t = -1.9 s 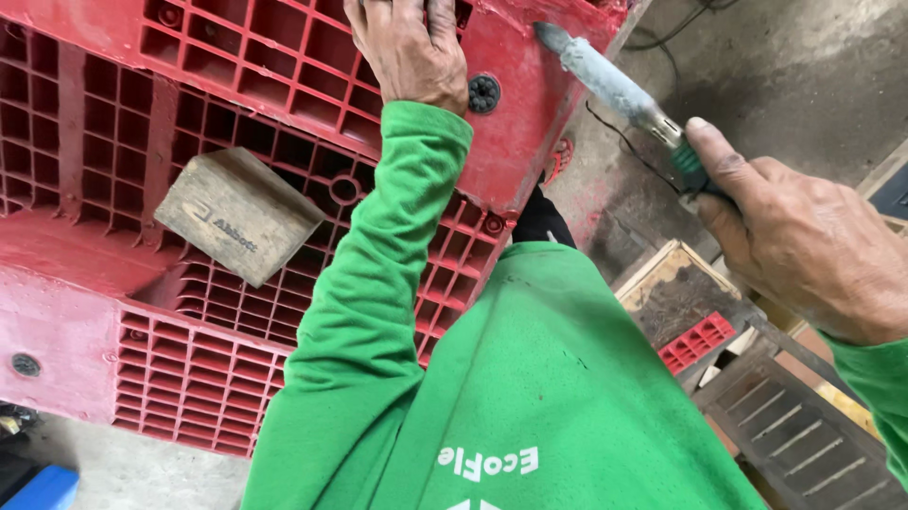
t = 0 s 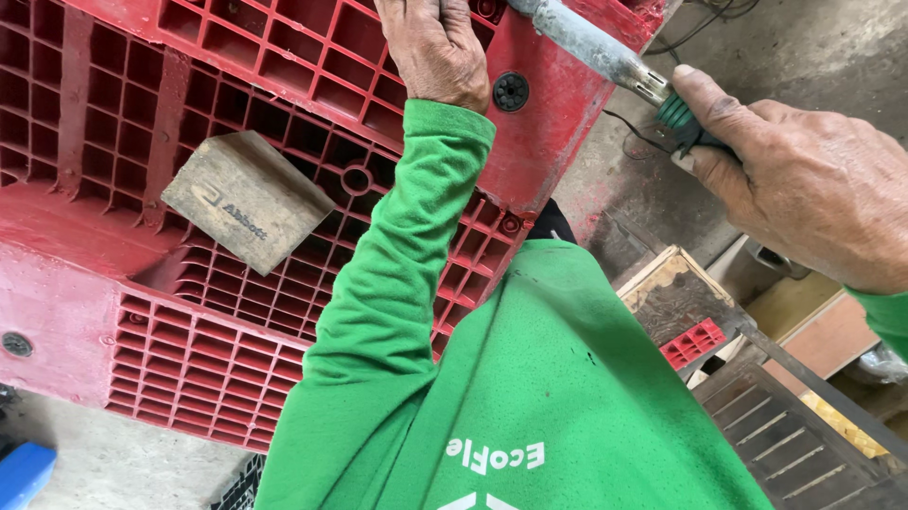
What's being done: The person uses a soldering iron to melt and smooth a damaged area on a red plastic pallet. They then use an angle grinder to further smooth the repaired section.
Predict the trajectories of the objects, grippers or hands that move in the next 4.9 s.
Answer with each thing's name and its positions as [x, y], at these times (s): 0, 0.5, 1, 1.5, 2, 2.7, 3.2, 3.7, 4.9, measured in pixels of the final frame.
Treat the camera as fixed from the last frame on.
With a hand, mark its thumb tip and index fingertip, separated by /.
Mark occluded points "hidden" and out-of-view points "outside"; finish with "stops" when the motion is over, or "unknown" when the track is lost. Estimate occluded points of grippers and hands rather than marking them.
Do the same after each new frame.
soldering iron with green and black handle: [648, 86] [636, 90] [636, 78] [636, 86] [644, 73] [623, 141] [642, 97] [645, 78] [645, 87]
right hand: [694, 162]/[694, 74] [678, 169]/[678, 76] [678, 170]/[681, 81] [680, 168]/[680, 76] [690, 151]/[695, 58] [673, 234]/[666, 155] [699, 183]/[689, 101] [706, 166]/[701, 84] [709, 170]/[701, 90]

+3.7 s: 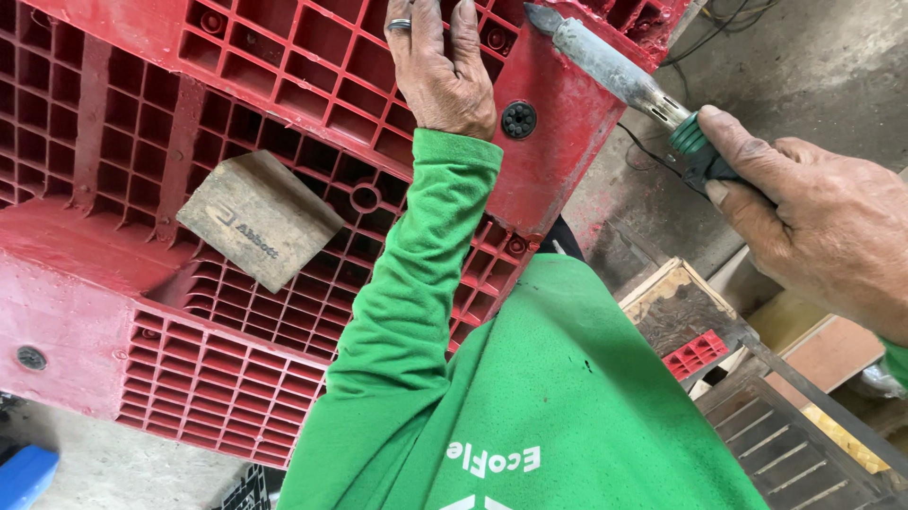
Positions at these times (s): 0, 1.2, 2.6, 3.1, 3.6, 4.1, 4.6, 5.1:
soldering iron with green and black handle: [663, 109] [662, 118] [648, 103] [692, 156] [678, 132] [683, 136] [681, 140] [702, 217]
left hand: [469, 5]/outside [469, 7]/outside [462, 9]/outside [461, 8]/outside [463, 7]/outside [464, 6]/outside [462, 4]/outside [512, 73]/[489, 36]
right hand: [721, 197]/[717, 118] [724, 201]/[717, 123] [707, 183]/[699, 109] [748, 236]/[740, 165] [724, 221]/[725, 144] [732, 229]/[730, 152] [738, 223]/[731, 153] [748, 312]/[750, 236]

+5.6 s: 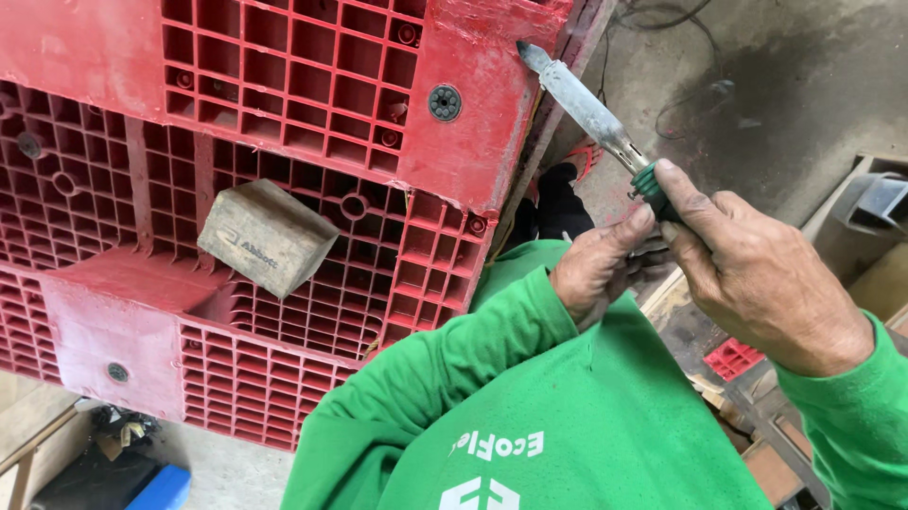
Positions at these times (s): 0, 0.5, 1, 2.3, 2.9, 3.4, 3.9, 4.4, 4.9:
soldering iron with green and black handle: [630, 157] [649, 140] [581, 189] [625, 173] [623, 159] [602, 125] [564, 91] [568, 73] [569, 67]
left hand: [638, 213]/[674, 227] [677, 173]/[705, 175] [622, 221]/[644, 203] [714, 192]/[656, 212] [704, 162]/[647, 184] [654, 116]/[649, 79] [610, 49]/[598, 30] [621, 23]/[611, 28] [625, 15]/[607, 13]
right hand: [671, 238]/[662, 159] [696, 224]/[686, 145] [666, 264]/[626, 211] outside outside outside outside outside [666, 22]/[607, 27]

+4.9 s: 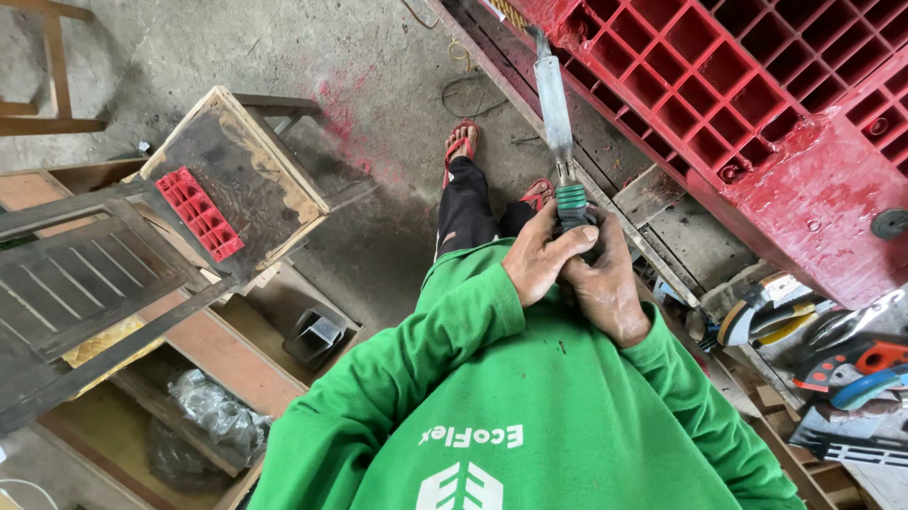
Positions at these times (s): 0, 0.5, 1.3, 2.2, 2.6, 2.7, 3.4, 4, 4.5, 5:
soldering iron with green and black handle: [566, 173] [570, 176] [549, 183] [551, 179] [556, 175] [557, 176] [620, 220] [635, 203] [636, 224] [595, 196]
left hand: [589, 232]/[589, 215] [590, 233]/[594, 223] [543, 231]/[569, 220] [551, 227]/[573, 222] [569, 229]/[577, 225] [572, 231]/[581, 223] [610, 274]/[636, 264] [622, 262]/[652, 278] [619, 276]/[635, 297] [579, 247]/[579, 258]
right hand: [560, 254]/[578, 211] [565, 254]/[580, 218] [528, 259]/[561, 221] [539, 259]/[564, 220] [572, 250]/[565, 231] [577, 249]/[565, 230] [594, 303]/[642, 258] [636, 306]/[648, 239] [618, 321]/[651, 259] [549, 283]/[604, 242]

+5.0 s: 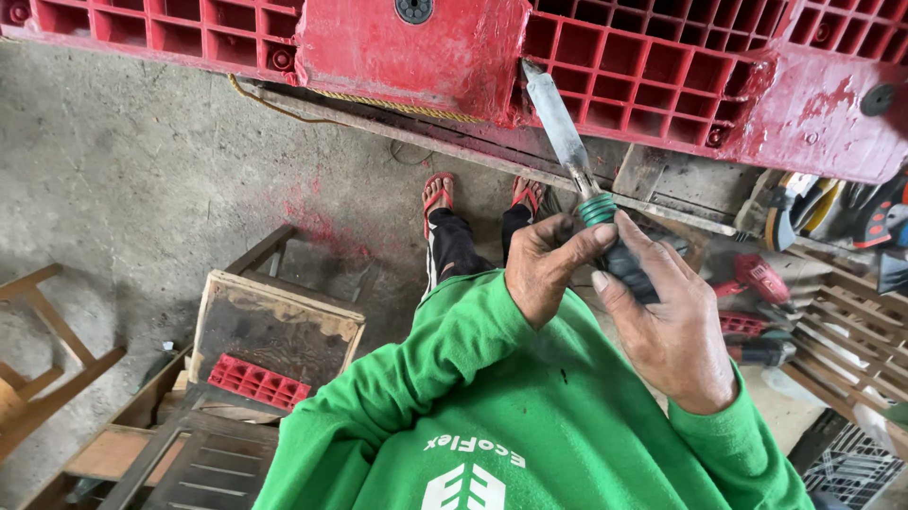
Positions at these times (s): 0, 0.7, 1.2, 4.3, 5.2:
soldering iron with green and black handle: [586, 186] [592, 146] [581, 102] [552, 117] [535, 104]
left hand: [603, 233]/[607, 241] outside outside unknown
right hand: [604, 281]/[624, 217] [637, 240]/[612, 178] [660, 182]/[617, 134] [609, 170]/[590, 120] [596, 149]/[574, 106]

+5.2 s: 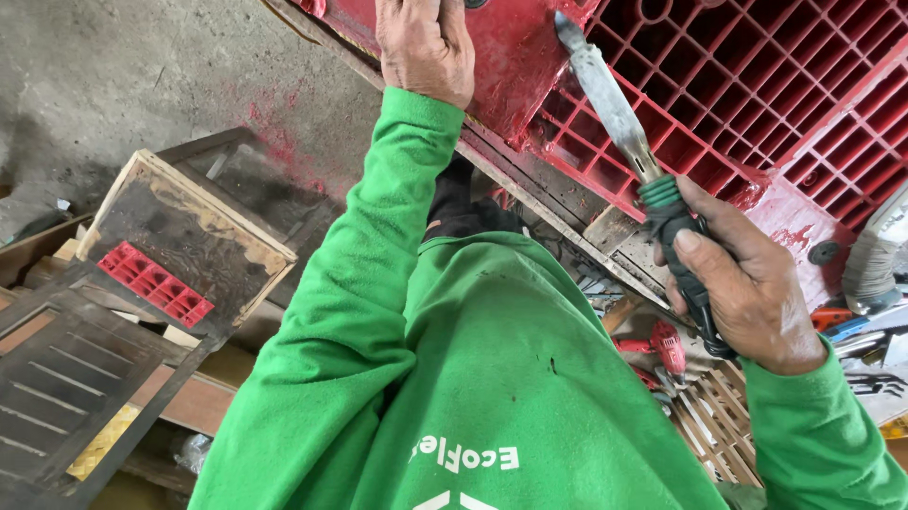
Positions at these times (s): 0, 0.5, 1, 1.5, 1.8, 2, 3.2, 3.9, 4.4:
soldering iron with green and black handle: [648, 170] [645, 174] [658, 144] [645, 190] [631, 218] [636, 219] [596, 275] [660, 235] [846, 396]
right hand: [692, 248]/[684, 190] [693, 250]/[684, 191] [698, 234]/[695, 171] [689, 258]/[686, 197] [685, 265]/[685, 208] [675, 284]/[675, 217] [621, 355]/[632, 296] [652, 328]/[700, 273] [779, 405]/[833, 414]

